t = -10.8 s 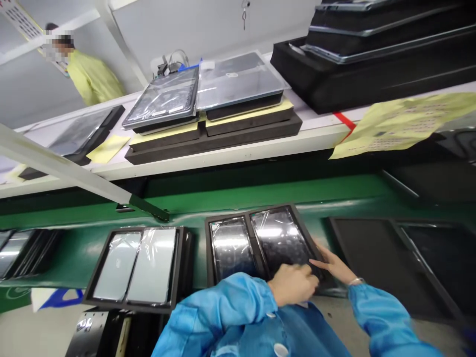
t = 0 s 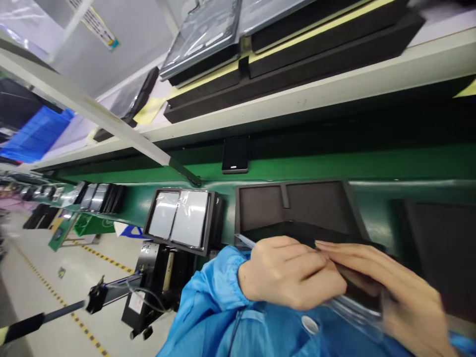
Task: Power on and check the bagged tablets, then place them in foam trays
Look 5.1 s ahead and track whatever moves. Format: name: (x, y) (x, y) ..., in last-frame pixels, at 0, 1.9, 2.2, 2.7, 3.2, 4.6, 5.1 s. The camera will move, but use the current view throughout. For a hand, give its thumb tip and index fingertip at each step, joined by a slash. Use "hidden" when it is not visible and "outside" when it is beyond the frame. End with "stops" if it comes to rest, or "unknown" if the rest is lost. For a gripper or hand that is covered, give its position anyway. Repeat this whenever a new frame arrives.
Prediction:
black foam tray: (294, 213) (294, 213) hidden hidden hidden (292, 217) (337, 218)
bagged tablet: (327, 270) (340, 244) (334, 233) (340, 242) (342, 242) (266, 213) (299, 212)
bagged tablet: (335, 283) (353, 241) (378, 216) (394, 233) (399, 237) (322, 215) (382, 221)
left hand: (341, 283)/(336, 296) (289, 201)/(290, 190) (285, 211)/(267, 184) (286, 217)/(268, 186) (285, 219)/(268, 187) (242, 213)/(237, 209) (272, 209)/(264, 205)
right hand: (347, 276)/(330, 265) (391, 267)/(366, 268) (436, 251)/(469, 197) (451, 273)/(475, 207) (466, 279)/outside (357, 220)/(365, 217) (447, 247)/(454, 245)

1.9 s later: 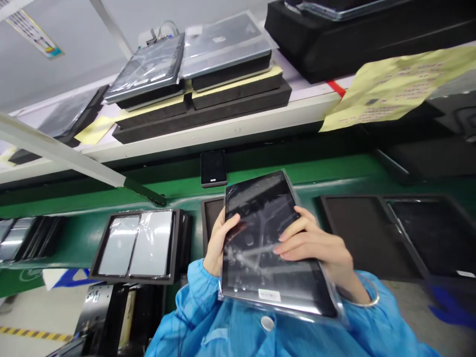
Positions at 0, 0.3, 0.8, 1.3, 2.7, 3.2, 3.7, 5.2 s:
black foam tray: (212, 218) hidden hidden hidden (250, 225) (282, 220) (395, 219) (382, 224)
bagged tablet: (271, 243) (266, 235) (268, 242) (269, 242) (228, 225) (255, 219) (363, 215) (349, 219)
bagged tablet: (286, 238) (296, 215) (306, 227) (309, 229) (272, 219) (310, 217) (431, 221) (400, 219)
left hand: (234, 213)/(238, 203) (231, 223)/(219, 200) (231, 228)/(218, 201) (231, 230)/(219, 203) (208, 228)/(203, 225) (233, 220)/(226, 218) (328, 231)/(320, 220) (262, 215)/(245, 195)
right hand: (299, 254)/(288, 259) (318, 236)/(325, 197) (324, 249)/(327, 203) (330, 251)/(332, 204) (295, 219)/(299, 216) (345, 229)/(348, 227) outside (251, 220)/(251, 219)

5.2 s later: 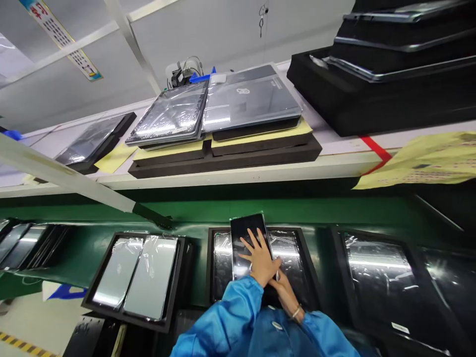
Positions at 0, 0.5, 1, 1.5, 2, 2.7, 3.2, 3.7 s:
bagged tablet with grey back: (249, 246) (246, 254) (227, 256) (259, 296) (335, 350) (319, 320) (264, 288) (263, 268)
left hand: (275, 260)/(256, 231) (265, 274)/(259, 239) (223, 255)/(218, 232) (219, 302)/(221, 283) (264, 352)/(275, 346) outside/(259, 270) (240, 323)/(240, 299) (254, 289)/(241, 273)

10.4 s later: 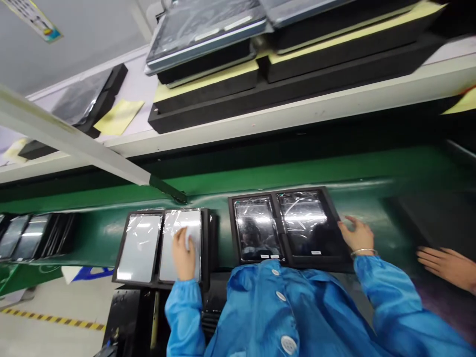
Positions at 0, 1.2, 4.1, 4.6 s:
bagged tablet with grey back: (181, 244) (214, 261) stops
bagged tablet: (257, 228) (234, 234) (459, 280) outside
bagged tablet: (308, 224) (356, 222) (446, 281) (465, 272)
left hand: (189, 237)/(189, 229) (224, 229)/(219, 212) (426, 294)/(334, 212) (380, 308)/(349, 255)
right hand: (333, 216)/(335, 217) (357, 211)/(358, 207) (469, 292)/(454, 262) (440, 288)/(440, 286)

